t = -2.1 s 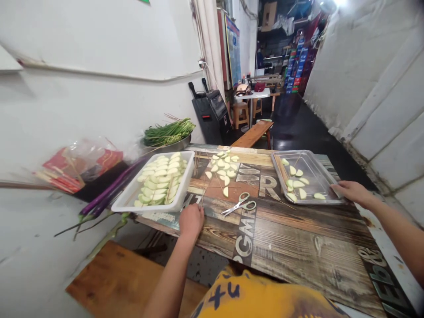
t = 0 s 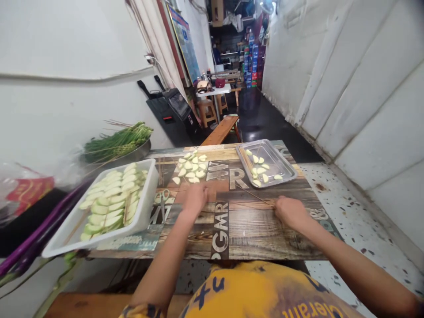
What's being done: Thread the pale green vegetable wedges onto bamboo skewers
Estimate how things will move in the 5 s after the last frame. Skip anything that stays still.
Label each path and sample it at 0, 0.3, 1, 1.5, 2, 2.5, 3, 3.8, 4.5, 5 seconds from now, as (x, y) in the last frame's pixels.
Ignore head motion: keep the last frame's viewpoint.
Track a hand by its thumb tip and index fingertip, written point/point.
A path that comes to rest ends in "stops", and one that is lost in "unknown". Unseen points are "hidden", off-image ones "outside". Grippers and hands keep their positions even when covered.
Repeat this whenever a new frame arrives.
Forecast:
bamboo skewer: (264, 200) (277, 206) (293, 204) (236, 191) (246, 201) (246, 201) (245, 201) (247, 203) (251, 204) (294, 191)
pale green vegetable wedge: hidden hidden hidden (219, 169) (223, 172) (222, 172) (221, 172) (225, 174) (238, 179) (284, 176)
left hand: (207, 189)/(208, 191) (253, 172)/(248, 173) (255, 170)/(254, 165) (219, 170)/(220, 170) (221, 171)/(221, 171) (220, 172)/(219, 172) (219, 172)/(219, 172) (223, 174)/(222, 174) (238, 178)/(237, 179) (259, 180)/(259, 178)
right hand: (280, 206)/(280, 209) (292, 218)/(292, 215) (300, 219)/(290, 208) (237, 193)/(235, 192) (240, 195)/(236, 193) (240, 195)/(236, 192) (240, 195)/(236, 193) (240, 195)/(235, 193) (242, 188)/(241, 191) (284, 181)/(280, 185)

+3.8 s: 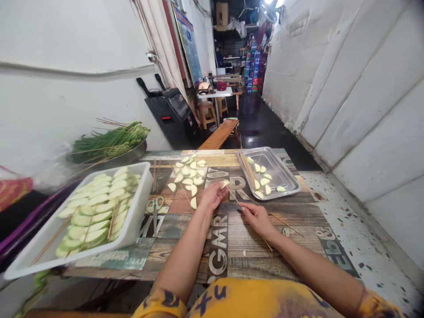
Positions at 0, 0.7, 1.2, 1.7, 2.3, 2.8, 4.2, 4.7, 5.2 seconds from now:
bamboo skewer: (248, 216) (253, 219) (302, 209) (306, 238) (295, 242) (287, 241) (290, 244) stops
pale green vegetable wedge: (225, 183) (240, 191) (291, 191) (297, 220) (289, 225) (280, 227) stops
left hand: (224, 183)/(223, 183) (240, 189)/(238, 190) (263, 192)/(262, 190) (273, 190)/(274, 191) (266, 186)/(263, 184) (259, 190)/(259, 189) stops
right hand: (242, 208)/(236, 205) (245, 201)/(242, 203) (292, 197)/(287, 200) (301, 224)/(296, 228) (293, 232)/(287, 237) (284, 234)/(278, 240) stops

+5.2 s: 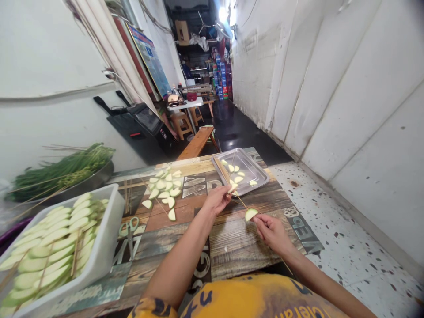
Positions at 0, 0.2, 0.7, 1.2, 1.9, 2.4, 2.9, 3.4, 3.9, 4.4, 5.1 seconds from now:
bamboo skewer: (260, 227) (260, 227) (261, 230) (261, 231) (273, 224) (273, 224) (284, 228) (283, 223) (267, 224) stops
pale green vegetable wedge: (250, 214) (250, 214) (249, 214) (249, 213) (256, 208) (261, 206) (267, 204) (272, 203) (257, 208) stops
pale green vegetable wedge: (233, 188) (233, 188) (235, 189) (239, 195) (250, 197) (258, 198) (264, 197) (269, 195) (254, 202) stops
left hand: (232, 186)/(232, 187) (232, 186)/(232, 187) (233, 188)/(233, 189) (238, 193)/(238, 193) (247, 200)/(263, 204) unknown
right hand: (254, 217)/(252, 226) (253, 218)/(251, 225) (251, 217)/(249, 225) (251, 214)/(249, 221) (263, 210)/(259, 216) (263, 211)/(258, 211) (275, 213)/(270, 211) (280, 214)/(272, 211) (265, 220)/(257, 219) stops

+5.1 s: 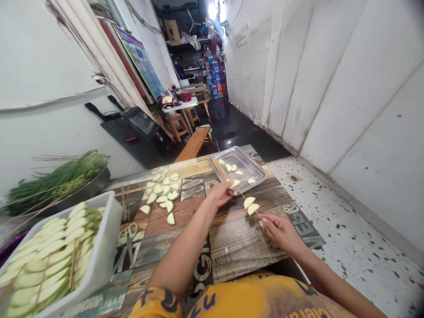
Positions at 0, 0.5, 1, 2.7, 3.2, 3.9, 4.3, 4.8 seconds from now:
pale green vegetable wedge: (249, 202) (247, 200) (246, 198) (256, 196) (252, 197) stops
pale green vegetable wedge: (235, 184) (235, 184) (235, 184) (252, 189) (247, 191) stops

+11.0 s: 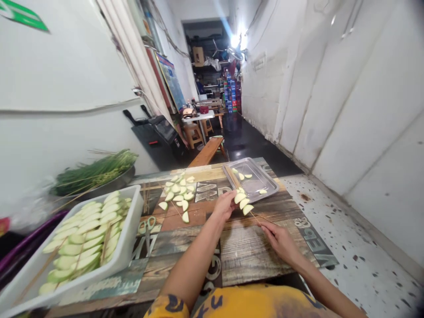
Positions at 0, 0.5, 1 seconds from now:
right hand: (262, 227)/(255, 224) (257, 228)/(253, 231) (258, 229)/(255, 234)

